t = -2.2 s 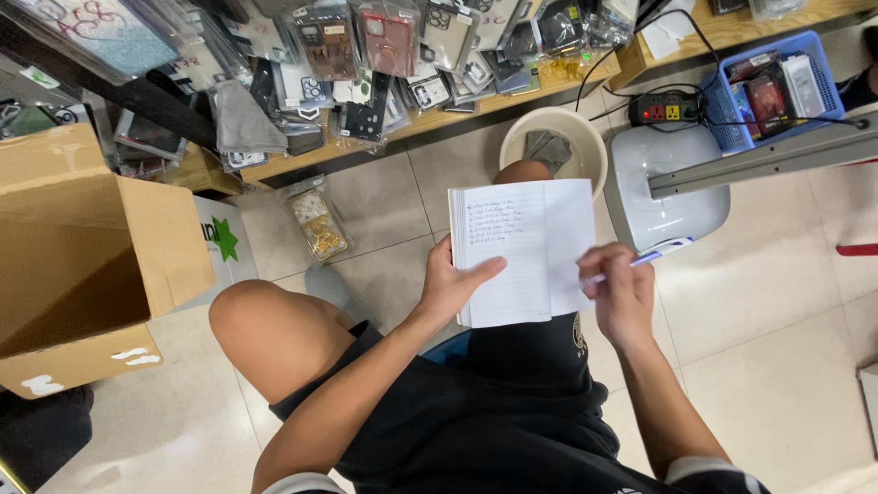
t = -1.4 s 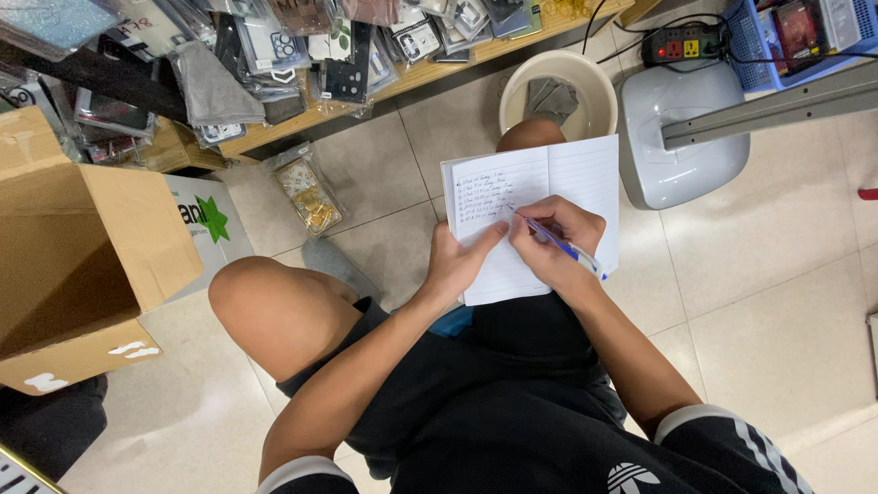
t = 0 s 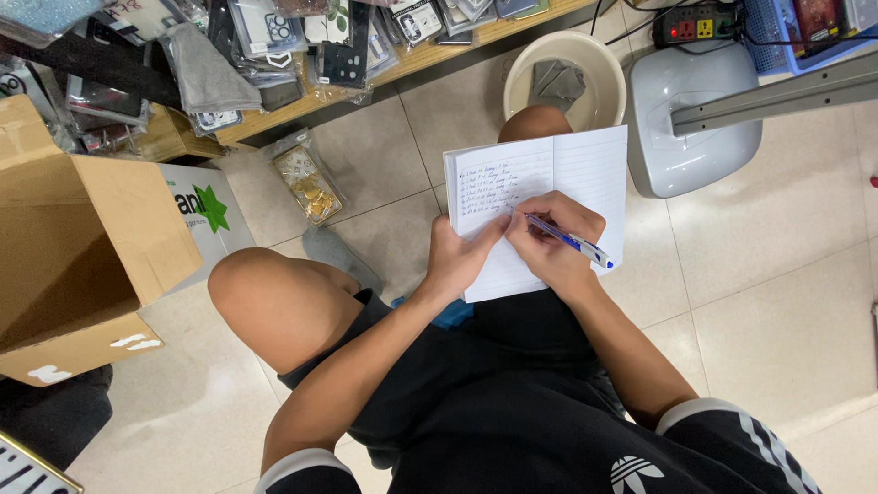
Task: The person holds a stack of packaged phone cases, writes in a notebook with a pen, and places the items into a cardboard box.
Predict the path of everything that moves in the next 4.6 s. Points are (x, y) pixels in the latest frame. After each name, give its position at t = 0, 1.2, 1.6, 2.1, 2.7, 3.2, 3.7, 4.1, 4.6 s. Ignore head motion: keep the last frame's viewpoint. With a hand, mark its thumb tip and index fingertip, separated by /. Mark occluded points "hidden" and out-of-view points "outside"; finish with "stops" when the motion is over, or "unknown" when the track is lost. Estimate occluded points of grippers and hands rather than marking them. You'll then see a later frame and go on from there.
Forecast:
open lined notebook: (535, 210) (536, 210) (536, 211) (507, 218) (481, 220) (474, 209) (475, 217) (390, 162) (372, 50)
blue and white pen: (567, 239) (572, 239) (577, 238) (623, 236) (551, 222) (499, 218) (502, 223) (423, 161) (387, 48)
left hand: (518, 214)/(507, 221) (517, 214)/(503, 220) (517, 218)/(504, 223) (505, 210)/(489, 217) (468, 203)/(457, 205) (464, 198)/(452, 197) (470, 204)/(459, 201) (393, 173)/(380, 171) (389, 158)/(345, 146)
right hand: (517, 206)/(520, 214) (523, 205)/(527, 215) (528, 204)/(530, 213) (591, 198)/(602, 211) (557, 210)/(539, 193) (563, 284)/(574, 288) (546, 221)/(533, 211) (455, 154)/(469, 149) (402, 59)/(417, 71)

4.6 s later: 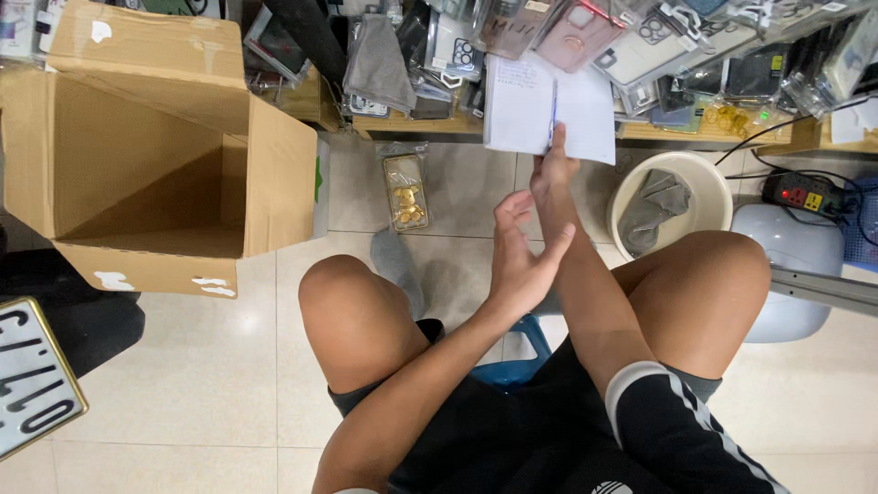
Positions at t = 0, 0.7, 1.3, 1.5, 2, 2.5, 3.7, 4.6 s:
open lined notebook: (551, 110) (556, 86) stops
blue and white pen: (554, 110) (555, 88) stops
stack of packaged phone cases: (405, 188) (405, 188) (418, 183) (448, 195) (478, 212) (629, 185) (434, 213) (427, 225)
open cardboard box: (154, 158) (154, 158) (154, 158) (154, 158) (213, 166) (453, 232) (506, 223) (499, 224)
left hand: (567, 226)/(514, 193) (579, 233)/(553, 202) (434, 204)/(418, 172) (335, 198)/(298, 174) (339, 218)/(331, 194) (556, 281)/(542, 243) (410, 239)/(396, 216) (405, 240)/(392, 217)
right hand: (559, 123)/(560, 137) (455, 195)/(463, 202) (414, 223)/(450, 201) (455, 222)/(478, 191) (475, 235)/(516, 182) (612, 231)/(651, 184) (422, 256)/(466, 224) (420, 241)/(453, 210)

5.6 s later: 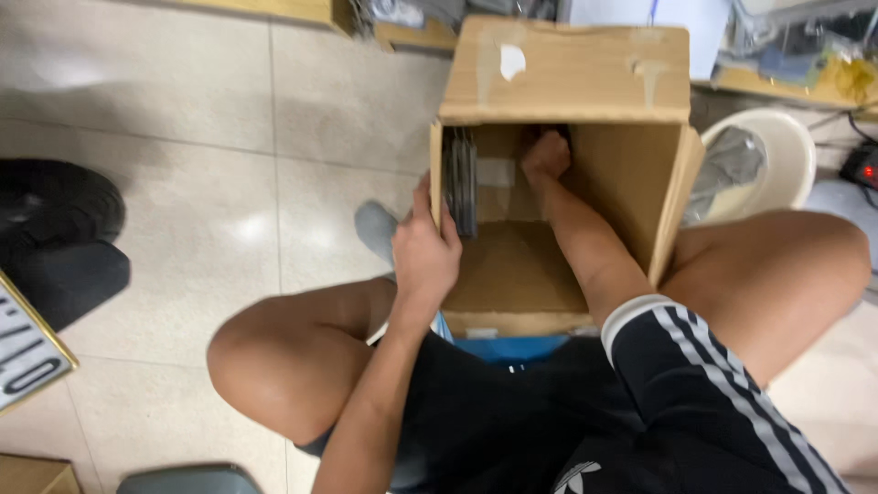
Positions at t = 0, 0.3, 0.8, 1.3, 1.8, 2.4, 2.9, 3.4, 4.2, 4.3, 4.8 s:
stack of packaged phone cases: (461, 181) (461, 181) (461, 181) (461, 181) (461, 181) (461, 181) (461, 181) (484, 188) (524, 199) (516, 189) (508, 189)
open cardboard box: (562, 195) (559, 196) (562, 203) (549, 228) (549, 228) (549, 228) (549, 228) (549, 228) (531, 202) (520, 197) (530, 198)
yellow rubber band: hidden hidden hidden (582, 236) (641, 237) (636, 244) (620, 253) (662, 212) hidden hidden hidden
left hand: (439, 211)/(426, 177) (443, 212)/(430, 179) (455, 208)/(425, 163) (573, 230)/(579, 213) (621, 234)/(627, 212) (624, 230)/(621, 233) (606, 220)/(603, 247) (581, 197)/(595, 202) (473, 209)/(424, 167) (451, 203)/(425, 170) (442, 189)/(425, 196)
right hand: (541, 148)/(541, 150) (555, 145)/(551, 144) (522, 167)/(530, 156) (591, 239)/(583, 231) (678, 238)/(650, 231) (689, 245)/(657, 247) (656, 255)/(624, 277) (796, 215)/(757, 221) (852, 134)/(832, 138) (855, 105)/(843, 114) outside

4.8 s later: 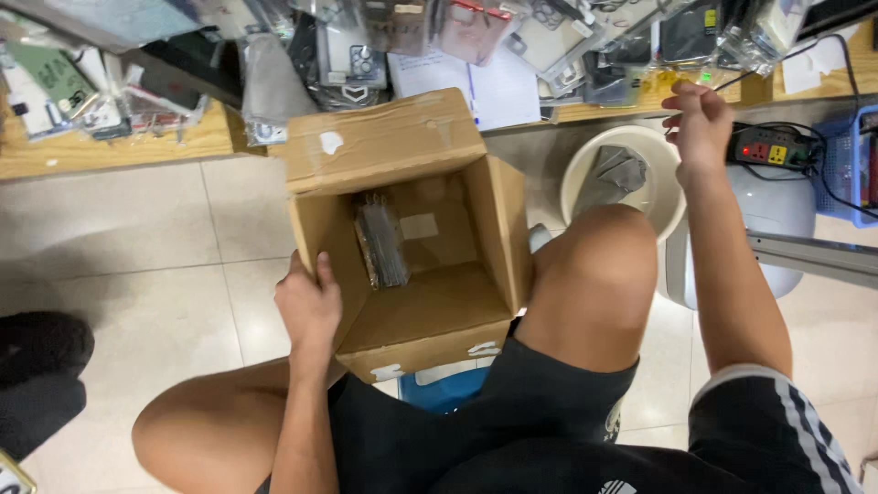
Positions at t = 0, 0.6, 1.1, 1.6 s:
stack of packaged phone cases: (380, 242) (270, 312) (45, 376) outside
open cardboard box: (405, 244) (329, 279) (42, 340) outside
left hand: (319, 255)/(312, 264) (252, 276)/(244, 260) (201, 366)/(193, 353) (244, 351)/(244, 344)
right hand: (685, 96)/(673, 91) (443, 278)/(450, 270) (248, 307)/(260, 294) (281, 334)/(284, 296)

